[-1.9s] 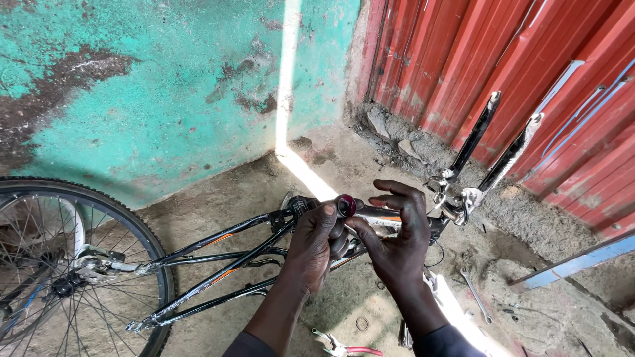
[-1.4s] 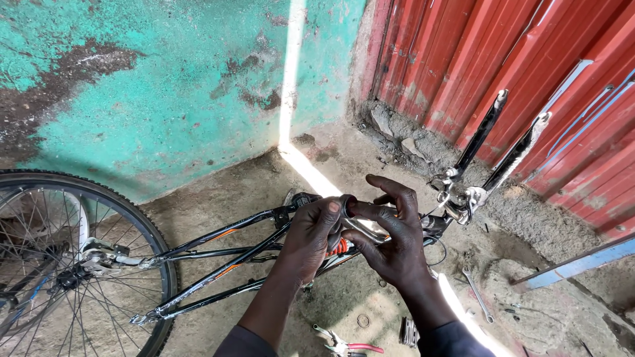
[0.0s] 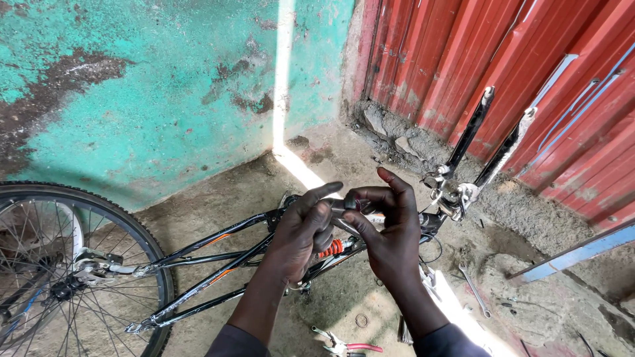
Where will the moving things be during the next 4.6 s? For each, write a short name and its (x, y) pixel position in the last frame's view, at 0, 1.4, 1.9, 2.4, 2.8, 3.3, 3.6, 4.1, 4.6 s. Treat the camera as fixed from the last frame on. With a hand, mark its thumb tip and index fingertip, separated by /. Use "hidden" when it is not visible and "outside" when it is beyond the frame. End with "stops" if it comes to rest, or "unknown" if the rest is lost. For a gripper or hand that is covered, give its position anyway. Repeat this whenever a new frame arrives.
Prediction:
greased metal bearing cup: (342, 206) (334, 205) (324, 196) (336, 205) (338, 212) (329, 208) (326, 201) (319, 201) (317, 193)
left hand: (328, 203)/(342, 187) (326, 204)/(339, 205) (323, 207)/(327, 183) (337, 215)/(341, 189) (324, 207)/(339, 209) (321, 202)/(339, 209) (318, 199)/(334, 198) (313, 195)/(329, 191) (311, 190)/(328, 188)
right hand: (343, 214)/(379, 172) (328, 240)/(332, 205) (333, 249)/(329, 207) (334, 223)/(355, 180) (337, 223)/(346, 195) (333, 230)/(332, 203) (325, 232)/(323, 206) (327, 230)/(324, 206) (341, 218)/(340, 205)

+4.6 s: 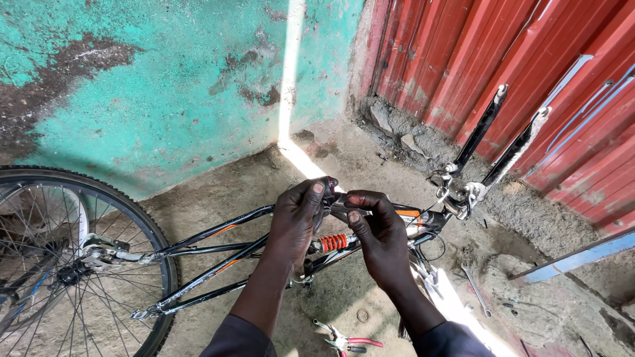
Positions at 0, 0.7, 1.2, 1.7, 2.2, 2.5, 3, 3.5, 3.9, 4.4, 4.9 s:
greased metal bearing cup: (328, 187) (322, 184) (325, 200) (330, 203) (371, 209) (385, 206) (405, 197) (367, 185) (365, 195) (362, 177) (380, 212)
handful of small ball bearings: hidden hidden hidden hidden hidden hidden (401, 240) (375, 237) (379, 238) hidden hidden
left hand: (323, 184)/(340, 183) (309, 180)/(332, 180) (312, 195)/(335, 197) (315, 198)/(337, 200) (356, 204)/(380, 210) (369, 201)/(391, 218) (395, 193)/(415, 196) (348, 185)/(385, 177) (349, 193)/(378, 191) (350, 178)/(375, 175) (371, 220)/(383, 212)
right hand: (352, 214)/(351, 201) (366, 209)/(344, 208) (368, 217)/(343, 229) (396, 223)/(354, 224) (418, 237)/(378, 241) (426, 231)/(389, 235) (407, 224)/(378, 225) (386, 220)/(366, 220) (388, 218)/(376, 222) (497, 191)/(480, 181) (461, 195)/(463, 190)

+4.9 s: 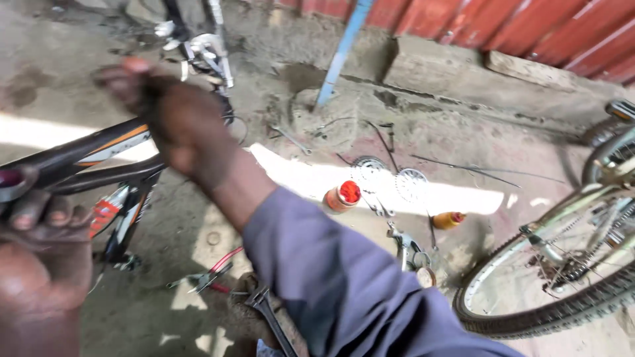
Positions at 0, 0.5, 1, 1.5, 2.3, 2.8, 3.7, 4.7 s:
greased metal bearing cup: (12, 182) (230, 173) (398, 165) (385, 172) (113, 203) (30, 225) (71, 227) hidden
small round shallow lid: (425, 278) (425, 278) (425, 278) (431, 271) (329, 227) (313, 223) stops
dirty blue-grey rag: (268, 349) (268, 349) (268, 349) (268, 349) (268, 349) (268, 349) (268, 349) outside
left hand: outside/(26, 176) (129, 214)/(134, 207) (383, 151)/(390, 174) (377, 162)/(391, 177) (84, 200)/(127, 205) outside/(65, 217) (40, 229)/(97, 238) outside/(5, 338)

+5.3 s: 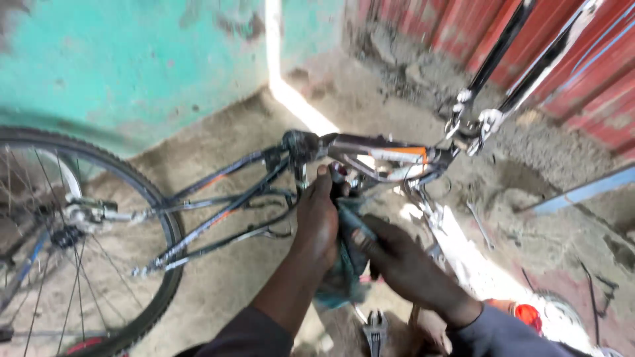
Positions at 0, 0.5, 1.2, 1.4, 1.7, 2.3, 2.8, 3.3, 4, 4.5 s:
greased metal bearing cup: (338, 173) (326, 147) (254, 160) (248, 153) (233, 150) (236, 153) (220, 143) (173, 146) (182, 140) (187, 137)
dirty blue-grey rag: (346, 256) (379, 203) (342, 248) (332, 243) (331, 137) (295, 155) (272, 153) (214, 166) (174, 207) (218, 204)
left hand: (321, 169)/(333, 178) (308, 147)/(339, 149) (235, 154)/(263, 157) (233, 136)/(249, 146) (223, 149)/(243, 144) (224, 151)/(240, 146) (202, 144)/(231, 134) (155, 151)/(187, 136) (162, 141)/(194, 133) (170, 138)/(201, 131)
right hand: (353, 235)/(346, 243) (338, 216)/(337, 208) (295, 249)/(305, 238) (329, 203)/(343, 216) (336, 136)/(343, 134) (311, 146)/(311, 136) (318, 138)/(322, 141) (250, 169)/(266, 151) (262, 201)/(261, 194) (314, 174)/(269, 167)

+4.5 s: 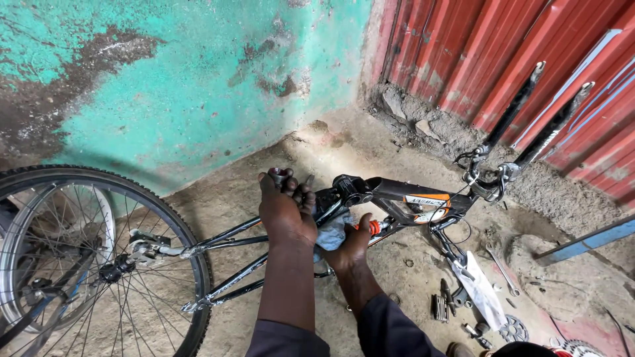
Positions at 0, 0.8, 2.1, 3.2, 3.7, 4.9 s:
greased metal bearing cup: (276, 177) (289, 180) (302, 174) (310, 173) (314, 175) (315, 171)
dirty blue-grey rag: (332, 230) (336, 230) (413, 183) (399, 179) (397, 173) (380, 187)
left hand: (262, 177)/(288, 172) (274, 179)/(299, 175) (288, 173)/(313, 169) (296, 173)/(321, 170) (299, 171)/(327, 168) (301, 169)/(326, 167)
right hand: (369, 211)/(326, 205) (369, 211)/(332, 204) (366, 177)/(370, 174) (365, 191)/(364, 189) (356, 184)/(359, 180) (367, 168)/(370, 168)

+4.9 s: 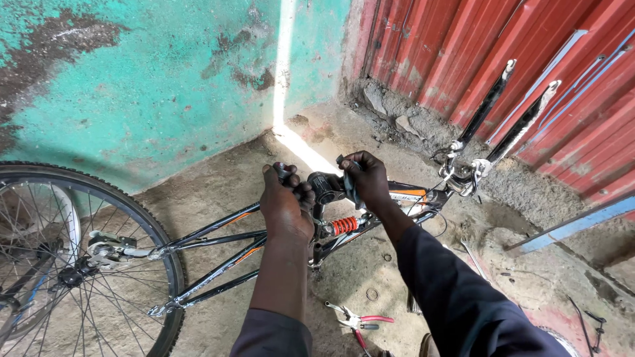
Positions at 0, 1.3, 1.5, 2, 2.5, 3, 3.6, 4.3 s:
greased metal bearing cup: (282, 171) (281, 168) (281, 171) (279, 169) (291, 166) (291, 162) (280, 172) (289, 173)
dirty blue-grey rag: (351, 185) (369, 204) (363, 203) (374, 207) (339, 245) (337, 236) (358, 215) (355, 210)
left hand: (267, 169)/(293, 166) (265, 167)/(290, 163) (267, 168)/(291, 165) (266, 167)/(290, 164) (276, 164)/(299, 159) (271, 163)/(302, 155) (263, 171)/(291, 166) (270, 169)/(292, 169)
right hand: (338, 166)/(341, 166) (334, 183)/(332, 180) (329, 182)/(328, 180) (343, 186)/(341, 183) (328, 197)/(328, 192) (331, 199)/(326, 196) (341, 181)/(345, 180) (335, 182)/(333, 182)

